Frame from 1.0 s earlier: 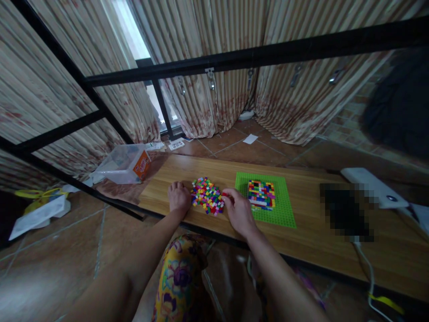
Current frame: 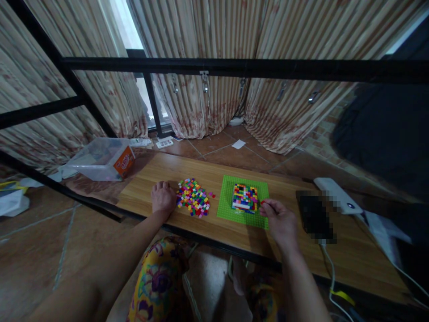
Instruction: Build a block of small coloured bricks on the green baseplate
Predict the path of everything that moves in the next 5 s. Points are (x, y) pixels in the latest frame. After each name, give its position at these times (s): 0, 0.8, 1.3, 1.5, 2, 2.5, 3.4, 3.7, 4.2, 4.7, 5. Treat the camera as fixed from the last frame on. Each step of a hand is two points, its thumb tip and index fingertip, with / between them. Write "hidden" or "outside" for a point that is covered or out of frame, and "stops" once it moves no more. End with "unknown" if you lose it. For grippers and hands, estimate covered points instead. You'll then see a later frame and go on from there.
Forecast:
right hand: (263, 202)/(262, 202) (254, 202)/(257, 200) (256, 201)/(260, 203) (266, 197)/(268, 201) (216, 207)/(213, 207) (202, 217)/(199, 215) (206, 201)/(207, 198) (208, 201)/(208, 199) (209, 199)/(210, 197) (210, 197)/(209, 199) (211, 194)/(210, 193)

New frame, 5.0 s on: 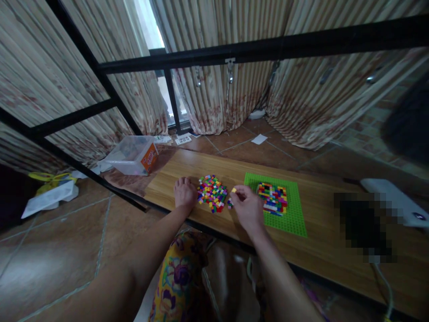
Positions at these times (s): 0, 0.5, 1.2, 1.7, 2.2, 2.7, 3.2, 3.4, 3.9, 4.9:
small yellow brick: (234, 191) (306, 207) (280, 204) (284, 205) (283, 204) (284, 206) (285, 204) (285, 204) hidden hidden
right hand: (233, 192)/(232, 190) (304, 208)/(305, 206) (280, 203)/(286, 209) (282, 204)/(285, 206) (282, 204)/(282, 206) (280, 205)/(284, 205) (283, 202)/(286, 205) (282, 201)/(287, 206) (297, 196)/(295, 201) (268, 202)/(282, 188)

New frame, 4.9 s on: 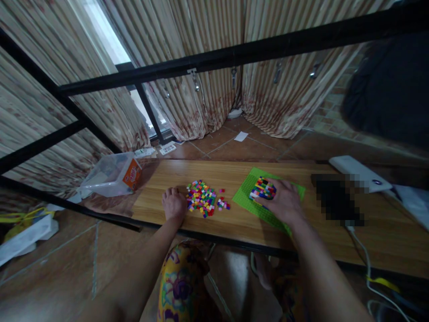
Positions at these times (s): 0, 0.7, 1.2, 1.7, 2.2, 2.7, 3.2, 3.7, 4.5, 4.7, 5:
green baseplate with brick block: (267, 199) (264, 202) (252, 204) (245, 204) stops
small coloured brick: hidden hidden hidden hidden hidden (217, 192) (236, 181) (236, 183) (235, 184) (236, 183) hidden
right hand: (255, 196)/(266, 180) (245, 189)/(269, 183) (236, 189)/(258, 186) (231, 189)/(253, 180) (221, 194)/(218, 191) (221, 196)/(217, 200) (238, 178)/(235, 179) (238, 182)/(234, 183) (235, 182)/(234, 184) (236, 183)/(234, 183) (235, 178)/(231, 176)

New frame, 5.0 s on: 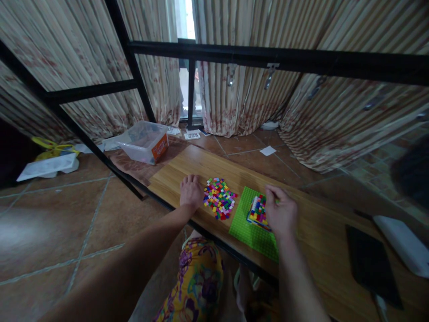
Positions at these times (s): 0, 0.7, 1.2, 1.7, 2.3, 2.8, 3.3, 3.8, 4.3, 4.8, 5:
small red brick: (237, 195) (235, 195) (245, 193) (276, 197) (261, 197) (261, 196) hidden hidden hidden hidden hidden
right hand: (266, 191)/(260, 188) (239, 199)/(235, 200) (243, 194)/(241, 192) (276, 197)/(272, 197) (265, 197)/(261, 197) (264, 197)/(260, 197) (276, 194)/(271, 192) (256, 199)/(253, 197) (223, 221)/(220, 221) (223, 214)/(220, 218) (234, 207)/(229, 210)

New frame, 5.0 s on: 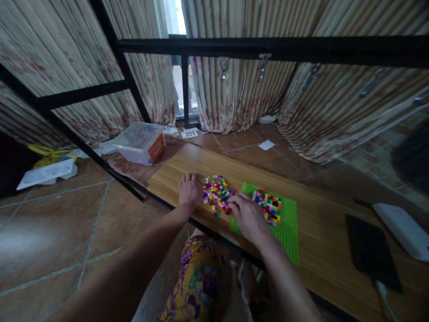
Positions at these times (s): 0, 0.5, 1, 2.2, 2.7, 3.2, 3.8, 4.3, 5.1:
small red brick: (229, 207) (269, 193) (266, 191) (261, 189) (260, 190) (260, 190) hidden hidden hidden
right hand: (233, 203)/(228, 206) (274, 192)/(268, 193) (270, 191)/(263, 192) (265, 188)/(257, 186) (264, 192)/(256, 190) (264, 192)/(256, 188) (228, 207)/(226, 208) (214, 214)/(213, 212) (227, 191)/(228, 189)

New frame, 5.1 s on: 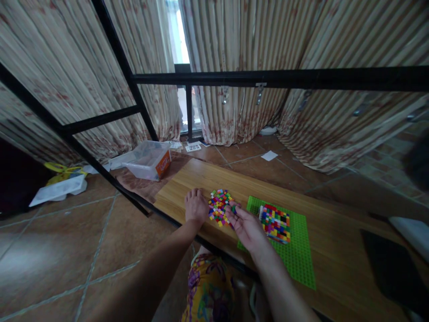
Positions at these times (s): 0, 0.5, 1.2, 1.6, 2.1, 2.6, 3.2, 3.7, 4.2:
small dark blue brick: (233, 209) (234, 206) (231, 204) (234, 204) (253, 205) (306, 204) (279, 206) stops
right hand: (233, 207)/(235, 204) (233, 204)/(234, 203) (230, 202)/(230, 200) (235, 201)/(231, 203) (254, 205)/(249, 199) (307, 201)/(301, 201) (279, 209)/(276, 205) stops

